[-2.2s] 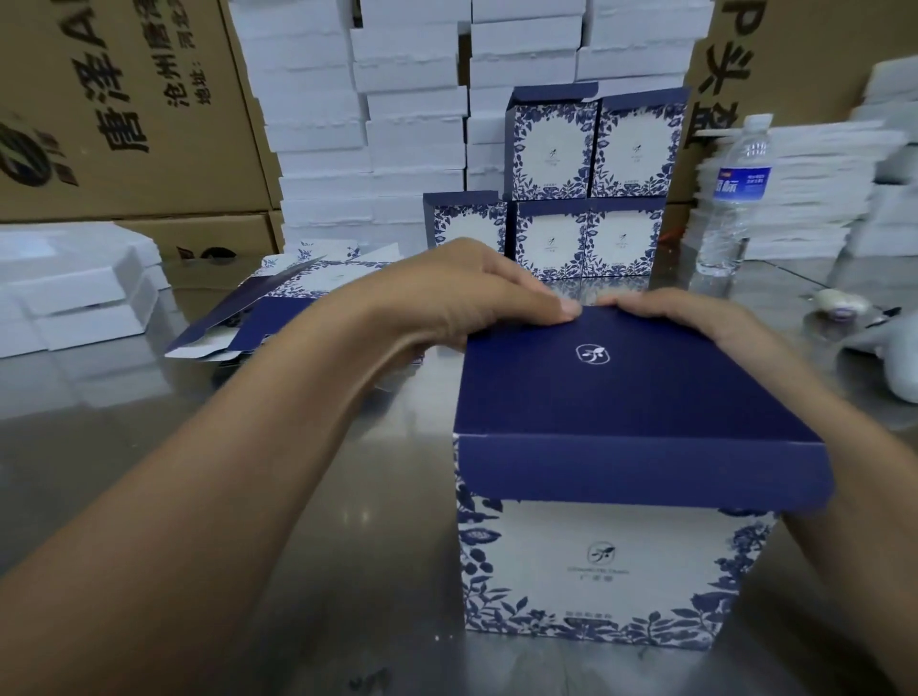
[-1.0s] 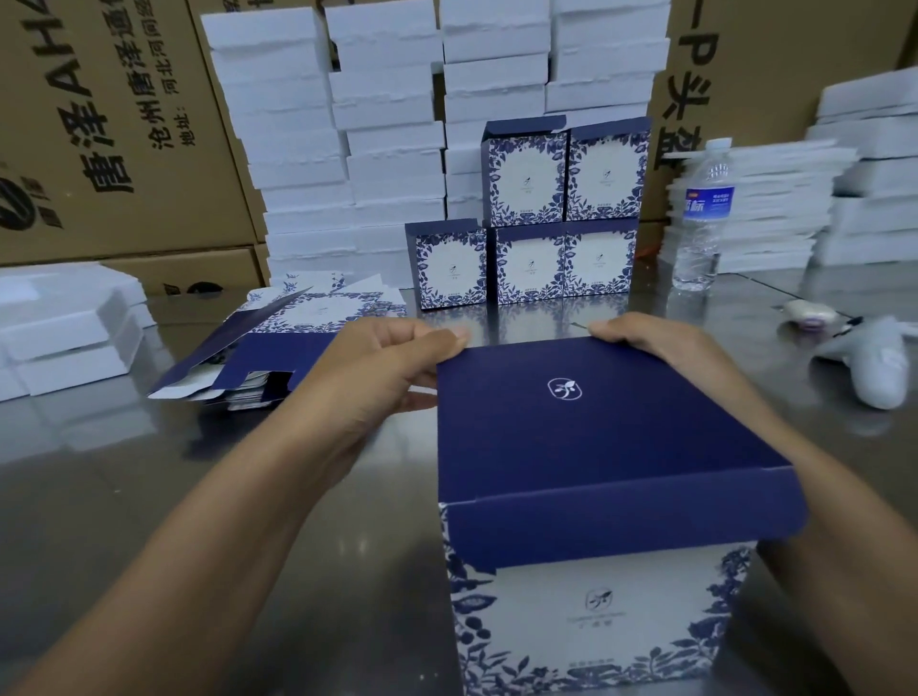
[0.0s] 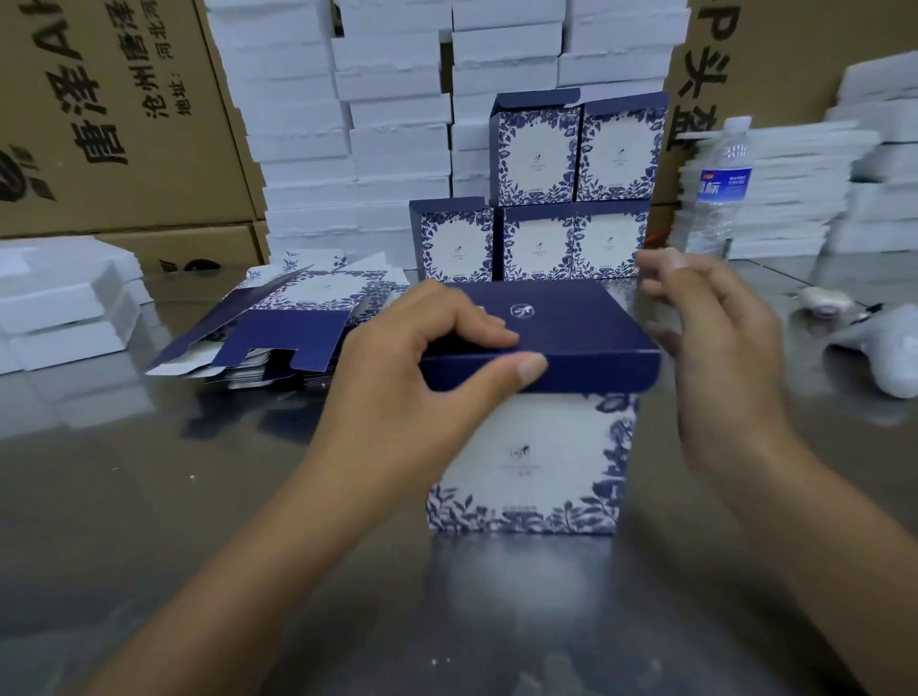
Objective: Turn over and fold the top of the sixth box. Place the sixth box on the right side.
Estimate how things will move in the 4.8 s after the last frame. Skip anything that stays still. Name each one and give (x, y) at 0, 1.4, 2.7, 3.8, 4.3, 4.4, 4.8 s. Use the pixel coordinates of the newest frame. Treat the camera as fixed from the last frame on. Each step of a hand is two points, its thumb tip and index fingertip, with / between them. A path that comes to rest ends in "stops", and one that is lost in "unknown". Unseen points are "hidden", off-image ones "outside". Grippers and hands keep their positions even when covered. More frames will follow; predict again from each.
navy and white floral cardboard box: (534, 405) (525, 378) (521, 369) (559, 346) (513, 287) (489, 225) hidden
left hand: (554, 358)/(516, 354) (517, 320)/(521, 312) (449, 299)/(465, 298) (524, 366)/(519, 292) (468, 345)/(468, 300) (457, 349)/(465, 327) unknown
right hand: (656, 247)/(634, 260) (561, 313)/(571, 310) (601, 288)/(580, 297) (521, 370)/(612, 268) (481, 324)/(579, 210) (455, 266)/(549, 150) unknown

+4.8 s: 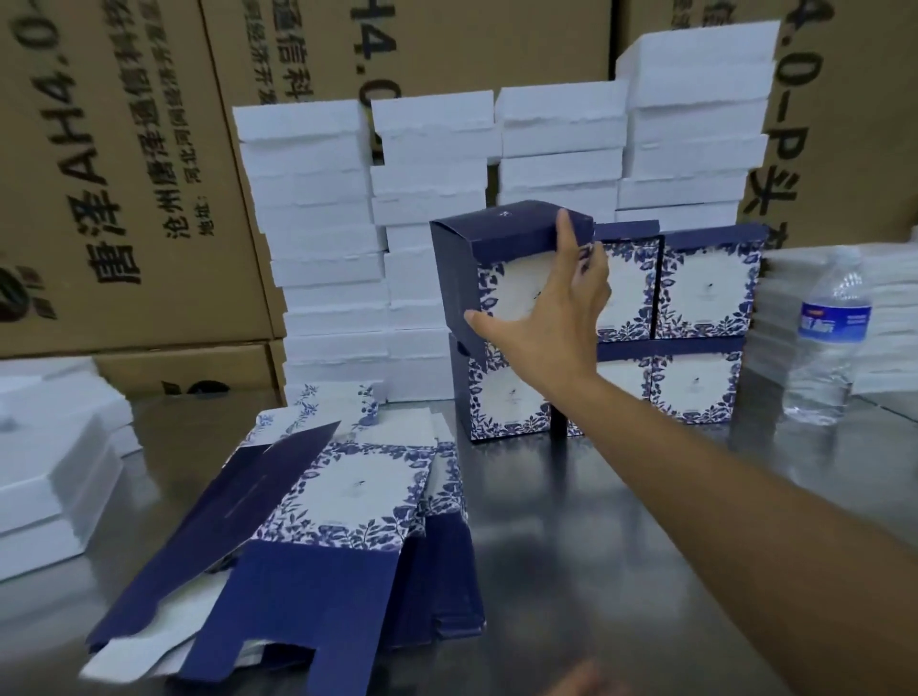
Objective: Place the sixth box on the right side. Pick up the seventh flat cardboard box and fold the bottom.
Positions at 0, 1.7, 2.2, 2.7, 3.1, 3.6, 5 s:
navy and white floral cardboard box: (294, 509) hidden hidden (660, 642) (604, 617) (619, 623) outside

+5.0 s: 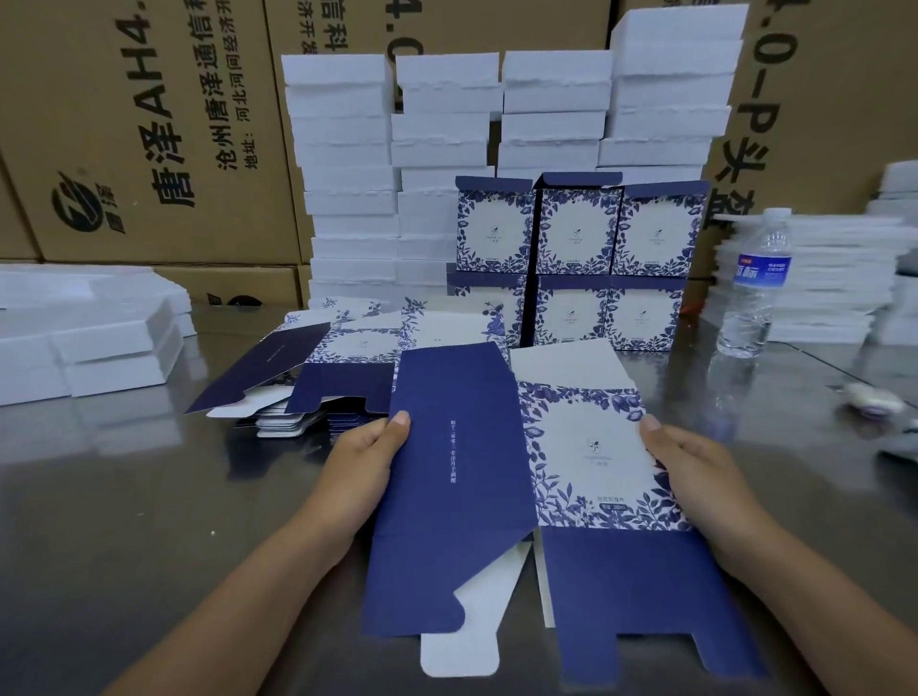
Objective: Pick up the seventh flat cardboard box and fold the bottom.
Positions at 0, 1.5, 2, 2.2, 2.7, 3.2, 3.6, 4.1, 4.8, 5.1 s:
navy and white floral cardboard box: (526, 466) (546, 489) (619, 499) (573, 515) (526, 501) (525, 486) (536, 480) (520, 456) (520, 435) (520, 421)
left hand: (408, 411)/(429, 445) (409, 386)/(429, 411) (500, 440)/(492, 441) (493, 464)/(471, 455) (451, 442)/(430, 430) (386, 399)/(396, 441) (387, 397)/(411, 438) (386, 407)/(383, 447) (397, 400)/(421, 431) (395, 398)/(425, 419)

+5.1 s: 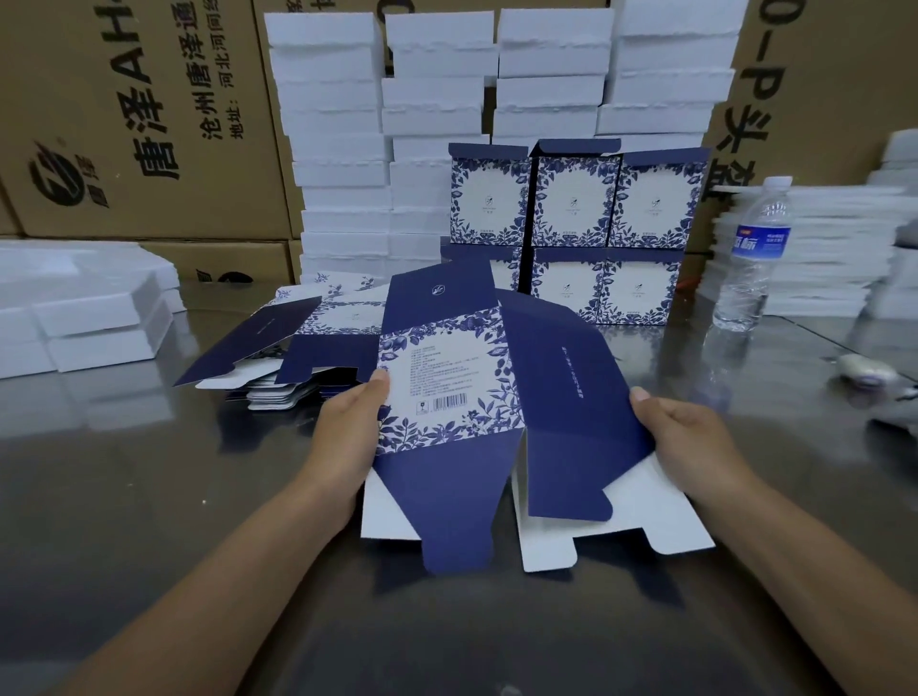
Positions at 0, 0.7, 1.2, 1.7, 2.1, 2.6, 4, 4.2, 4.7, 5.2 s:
navy and white floral cardboard box: (514, 390) (509, 376) (509, 363) (513, 364) (483, 400) (510, 395) (500, 373) (502, 374) (499, 357) (505, 349)
left hand: (387, 368)/(418, 389) (388, 366)/(421, 393) (389, 375)/(418, 398) (404, 373)/(432, 396) (385, 367)/(400, 380) (441, 366)/(466, 372) (438, 382)/(440, 407) (434, 383)/(432, 424) (430, 363)/(424, 415) (461, 378)/(447, 379)
right hand: (629, 388)/(609, 432) (622, 387)/(610, 433) (619, 382)/(599, 429) (620, 390)/(605, 432) (578, 416)/(587, 388) (558, 445)/(574, 340) (592, 392)/(563, 418) (547, 436)/(544, 371) (566, 394)/(553, 470) (574, 395)/(588, 457)

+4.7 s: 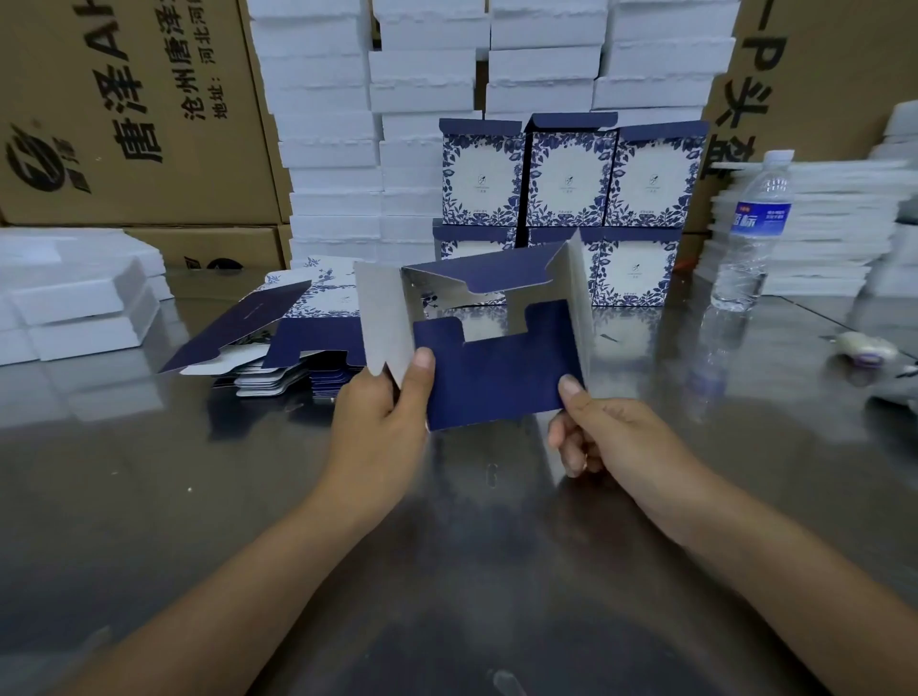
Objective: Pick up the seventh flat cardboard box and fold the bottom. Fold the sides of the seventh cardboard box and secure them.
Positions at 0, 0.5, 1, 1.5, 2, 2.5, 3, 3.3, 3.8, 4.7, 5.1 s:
navy and white floral cardboard box: (491, 337) (497, 328) (488, 294) (491, 316) (487, 334) (494, 331) (488, 342) (524, 339) (510, 375) stops
left hand: (419, 343)/(414, 398) (451, 359)/(437, 360) (464, 373)/(434, 423) (494, 392)/(474, 433) (517, 402)/(503, 438) (525, 400)/(516, 438) (513, 411)/(509, 444) (463, 381)/(455, 422) (522, 390)/(429, 273) (463, 325)/(462, 346) (473, 342)/(473, 344)
right hand: (561, 374)/(548, 452) (569, 375)/(583, 438) (556, 366)/(572, 435) (531, 378)/(558, 448) (512, 398)/(542, 455) (512, 401)/(539, 458) (550, 393)/(585, 368) (579, 387)/(596, 315) (510, 433)/(598, 287) (566, 380)/(596, 367) (575, 366)/(613, 415)

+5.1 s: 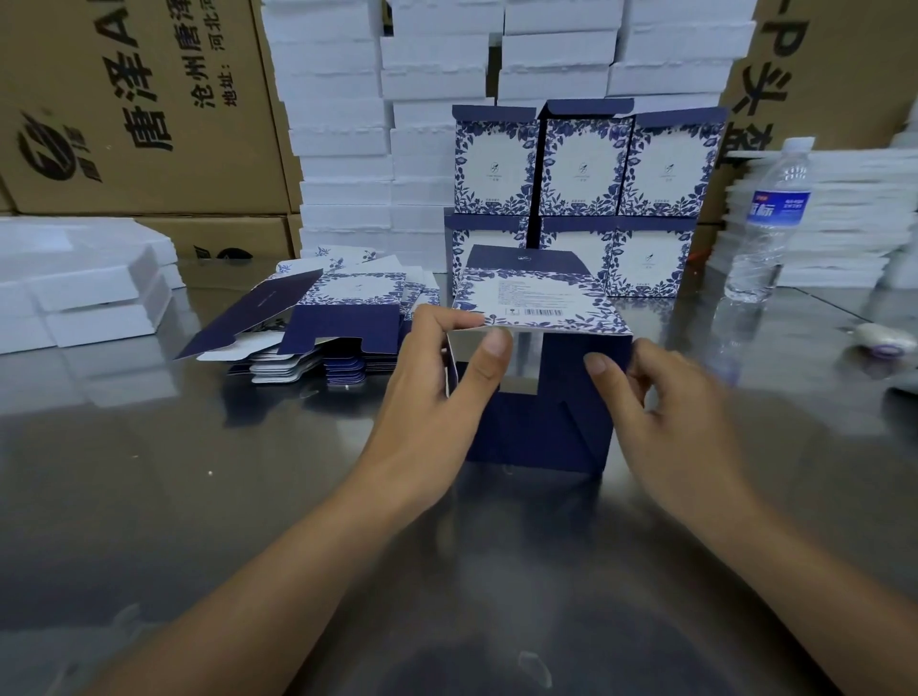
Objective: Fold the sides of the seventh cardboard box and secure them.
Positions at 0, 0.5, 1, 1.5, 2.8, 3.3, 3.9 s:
navy and white floral cardboard box: (535, 366) (536, 361) (526, 355) (519, 352) (515, 359) (563, 375) (556, 379)
left hand: (500, 325)/(495, 329) (511, 329)/(496, 326) (497, 328)/(489, 322) (485, 330)/(480, 315) (411, 300)/(445, 311) (462, 309)/(510, 322) (491, 352)/(443, 398)
right hand: (596, 352)/(633, 402) (605, 346)/(638, 403) (579, 383)/(623, 433) (573, 403)/(590, 443) (552, 424)/(575, 362) (627, 327)/(615, 313) (635, 321)/(598, 320)

